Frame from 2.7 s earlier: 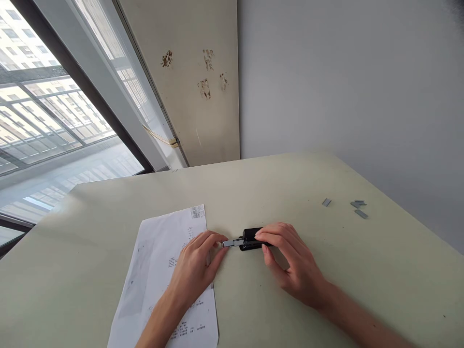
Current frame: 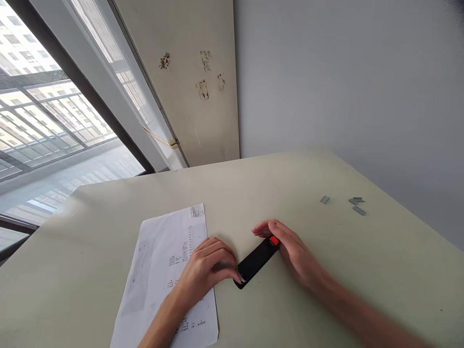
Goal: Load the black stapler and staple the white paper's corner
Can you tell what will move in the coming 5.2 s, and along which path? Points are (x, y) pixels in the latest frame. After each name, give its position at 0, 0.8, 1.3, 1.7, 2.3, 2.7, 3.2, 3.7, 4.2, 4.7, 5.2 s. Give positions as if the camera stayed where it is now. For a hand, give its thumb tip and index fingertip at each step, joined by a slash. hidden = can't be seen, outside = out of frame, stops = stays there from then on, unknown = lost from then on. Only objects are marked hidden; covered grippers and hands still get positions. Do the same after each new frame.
black stapler: (257, 260) (253, 261) (255, 261) (255, 259) (254, 259) (253, 259) (256, 245) (264, 238) (259, 244) (250, 245) (251, 246)
white printed paper: (167, 278) (167, 278) (172, 279) (177, 282) (184, 301) (186, 311) (219, 314) (228, 319) (234, 313) (231, 318) (231, 318)
left hand: (244, 274)/(235, 269) (240, 272)/(240, 271) (185, 220)/(181, 214) (187, 213)/(182, 216) (197, 232)/(196, 232) (195, 241)/(195, 244) (216, 247)/(212, 244) (235, 263)/(233, 242) (241, 265)/(234, 240) (244, 278)/(236, 249) (241, 274)/(233, 248)
right hand: (271, 222)/(257, 234) (259, 238)/(252, 241) (249, 273)/(251, 254) (250, 271)/(251, 254) (249, 269)/(251, 253) (249, 267)/(249, 250) (252, 253)/(252, 241) (262, 244)/(258, 235) (260, 229)/(254, 220) (232, 223)/(235, 214) (233, 227)/(235, 217)

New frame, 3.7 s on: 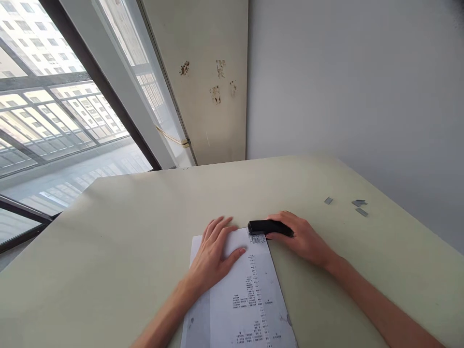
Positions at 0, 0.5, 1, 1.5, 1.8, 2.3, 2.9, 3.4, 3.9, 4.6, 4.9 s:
black stapler: (270, 228) (265, 232) (256, 233) (256, 235) (257, 236) (256, 237) (256, 238) (256, 240) (285, 230) (259, 236) (253, 232)
white printed paper: (236, 296) (241, 292) (238, 297) (238, 297) (238, 297) (238, 297) (238, 297) (238, 297) (238, 297) (225, 308) (225, 311)
left hand: (243, 249)/(241, 231) (248, 251)/(241, 229) (250, 263)/(243, 237) (247, 260)/(241, 236) unknown
right hand: (268, 232)/(265, 225) (267, 218)/(261, 212) (242, 212)/(242, 207) (242, 216)/(242, 210) (243, 217)/(243, 210) (242, 218)/(244, 211) (243, 219)/(244, 212) (245, 220)/(244, 213) (242, 222)/(240, 212) (268, 220)/(261, 229) (264, 216)/(259, 228)

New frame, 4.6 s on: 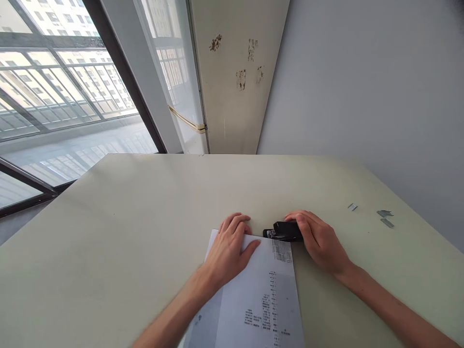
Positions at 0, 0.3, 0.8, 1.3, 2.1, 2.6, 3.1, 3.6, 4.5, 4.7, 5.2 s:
black stapler: (286, 231) (280, 226) (271, 216) (271, 216) (271, 216) (271, 216) (271, 216) (272, 218) (271, 225) (270, 225) (275, 230)
white printed paper: (248, 299) (251, 302) (261, 291) (273, 277) (311, 223) (330, 217) (346, 231) (355, 232) stops
left hand: (258, 241)/(253, 237) (257, 243)/(250, 243) (257, 240)/(250, 243) (256, 234)/(252, 235) (245, 219)/(245, 209) (247, 221)/(248, 212) (248, 221)/(249, 213) (251, 229)/(250, 215) (234, 211)/(239, 204) (221, 198)/(232, 204) (218, 197)/(232, 202)
right hand: (299, 217)/(286, 224) (294, 212)/(283, 223) (307, 207)/(290, 212) (290, 245)/(300, 257) (326, 200)/(329, 188) (314, 206)/(311, 196) (326, 203)/(320, 201) (296, 223)/(286, 214) (291, 213)/(279, 217) (288, 220)/(278, 218) (284, 233)/(284, 238)

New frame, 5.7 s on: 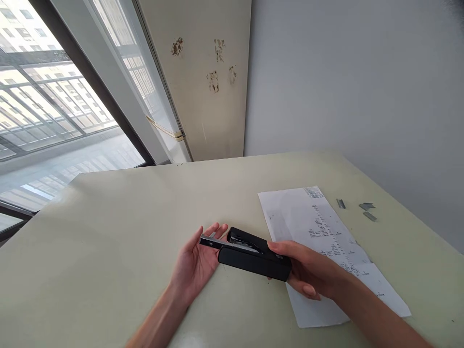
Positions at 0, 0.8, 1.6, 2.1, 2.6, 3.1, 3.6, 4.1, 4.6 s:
black stapler: (254, 257) (257, 256) (257, 231) (249, 235) stops
silver staple strip: hidden hidden (225, 252) (240, 269) (253, 265) (369, 223) (371, 217) stops
left hand: (206, 229)/(217, 224) (210, 230)/(216, 227) (226, 242)/(233, 240) (227, 237)/(257, 248) (229, 242)/(262, 252) (229, 240)/(261, 256) (230, 241)/(258, 259) (238, 252)/(258, 261) (216, 237)/(216, 237)
right hand: (265, 242)/(271, 276) (267, 242)/(278, 275) (264, 241)/(262, 225) (265, 251)/(258, 238) (261, 262)/(258, 258) (369, 221)/(365, 226) (378, 223)/(378, 225) (317, 244)/(314, 254) (290, 240)/(286, 242)

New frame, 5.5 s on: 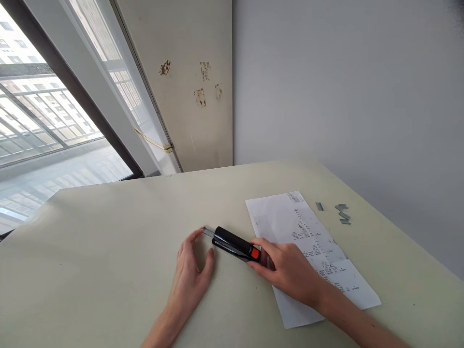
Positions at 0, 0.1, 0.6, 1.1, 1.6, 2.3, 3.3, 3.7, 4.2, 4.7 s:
black stapler: (236, 246) (236, 246) (218, 240) (173, 202) (166, 194) stops
white printed paper: (304, 254) (304, 254) (304, 254) (304, 254) (304, 254) (281, 265) (191, 274) (165, 276) (166, 272) (166, 272)
silver staple strip: (320, 206) (320, 206) (320, 206) (320, 206) (320, 206) hidden (201, 240) (186, 239) stops
left hand: (212, 250)/(203, 232) (214, 252)/(207, 233) (214, 248)/(199, 224) (173, 209)/(156, 199) (164, 201)/(145, 194) (161, 209)/(150, 207) (171, 238)/(157, 218) (158, 230)/(141, 219) (144, 231)/(135, 223) (144, 233)/(136, 225)
right hand: (251, 263)/(247, 251) (250, 262)/(247, 251) (253, 260)/(242, 236) (255, 259)/(246, 252) (260, 246)/(253, 243) (281, 220)/(285, 208) (240, 266)/(228, 256) (233, 292)/(213, 278) (238, 269)/(227, 274) (237, 267)/(228, 273)

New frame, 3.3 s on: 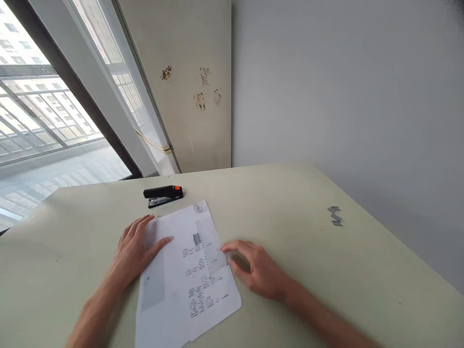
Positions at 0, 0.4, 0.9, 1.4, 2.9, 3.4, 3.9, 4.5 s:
black stapler: (164, 195) (164, 195) (164, 195) (164, 195) (171, 189) (240, 239) (249, 240) (248, 240)
white printed paper: (185, 272) (159, 273) (161, 269) stops
silver staple strip: (196, 239) (182, 237) stops
left hand: (167, 237)/(154, 217) (155, 229)/(138, 218) (141, 230)/(132, 222) (141, 232)/(133, 224) (171, 192)/(167, 187) (240, 244)/(236, 236) (237, 252)/(234, 237) (231, 249)/(230, 248)
right hand: (233, 263)/(221, 254) (225, 289)/(206, 274) (230, 266)/(220, 271) (230, 264)/(221, 270) (234, 260)/(226, 266) (263, 220)/(258, 223) (266, 224)/(255, 229) (255, 244)/(251, 235)

